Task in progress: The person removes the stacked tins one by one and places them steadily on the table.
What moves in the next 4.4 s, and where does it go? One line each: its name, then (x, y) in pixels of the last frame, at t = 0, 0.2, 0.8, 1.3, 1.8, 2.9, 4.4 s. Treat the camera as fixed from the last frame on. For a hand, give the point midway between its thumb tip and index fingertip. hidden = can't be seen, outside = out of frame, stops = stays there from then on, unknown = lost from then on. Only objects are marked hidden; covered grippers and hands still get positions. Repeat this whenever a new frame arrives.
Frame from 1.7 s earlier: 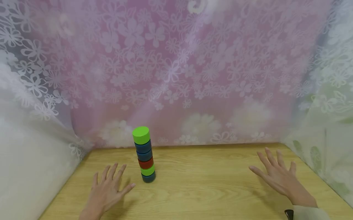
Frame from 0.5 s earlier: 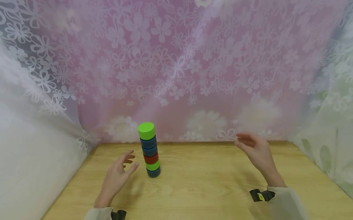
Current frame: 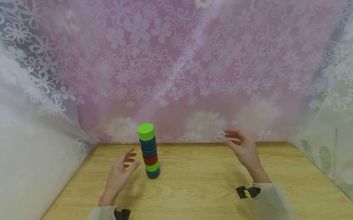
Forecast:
left hand: (142, 153) (143, 152) (145, 147) (149, 146) (150, 142) stops
right hand: (228, 135) (222, 133) (211, 131) (202, 130) (194, 130) (163, 132) (150, 131)

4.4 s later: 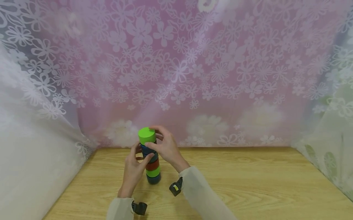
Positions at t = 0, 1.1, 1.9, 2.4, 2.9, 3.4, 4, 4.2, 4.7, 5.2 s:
green round tin: (147, 136) (159, 132) (171, 138) (178, 141) (183, 145) (186, 151) (188, 157) (187, 159) (187, 161) (187, 167)
right hand: (151, 135) (163, 134) (174, 140) (181, 145) (186, 148) (190, 155) (192, 162) (191, 162) (191, 164) (191, 169)

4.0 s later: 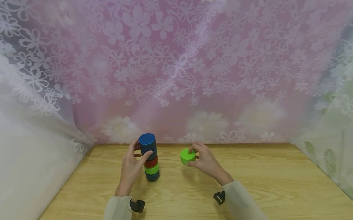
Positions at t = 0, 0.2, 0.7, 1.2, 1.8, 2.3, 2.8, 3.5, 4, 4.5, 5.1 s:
green round tin: (188, 156) (186, 160) (187, 161) (187, 168) (187, 173) stops
right hand: (191, 160) (191, 160) (190, 162) (191, 167) (190, 172) (188, 167) (180, 149) (171, 143) (164, 141) (159, 141) (155, 141)

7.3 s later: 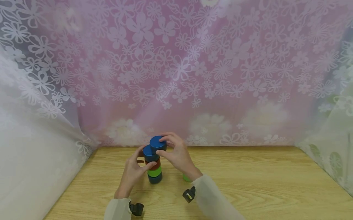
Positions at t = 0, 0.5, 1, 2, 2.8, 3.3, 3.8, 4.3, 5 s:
blue round tin: (158, 144) (163, 145) (165, 145) (175, 147) (183, 149) (189, 151) (192, 151) (196, 153) (199, 156)
right hand: (161, 146) (166, 146) (168, 147) (178, 149) (186, 151) (192, 153) (195, 153) (198, 154) (202, 157)

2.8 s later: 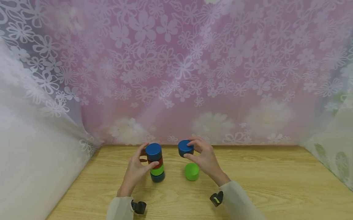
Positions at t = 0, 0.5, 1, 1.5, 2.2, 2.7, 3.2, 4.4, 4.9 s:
blue round tin: (186, 149) (191, 150) (194, 150) (198, 152) (202, 155) (203, 158) (205, 160) (206, 168) (206, 170)
right hand: (189, 150) (194, 152) (197, 153) (201, 154) (205, 156) (207, 158) (208, 161) (209, 171) (210, 174)

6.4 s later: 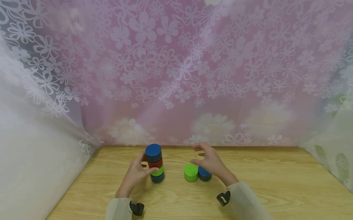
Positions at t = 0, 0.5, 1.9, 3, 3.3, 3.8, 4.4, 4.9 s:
blue round tin: (153, 153) (153, 153) (153, 153) (153, 153) (153, 153) (154, 152) (160, 150) (165, 152)
right hand: (194, 154) (183, 152) (161, 149) (158, 150) (158, 150) (157, 152) (163, 150) (167, 152)

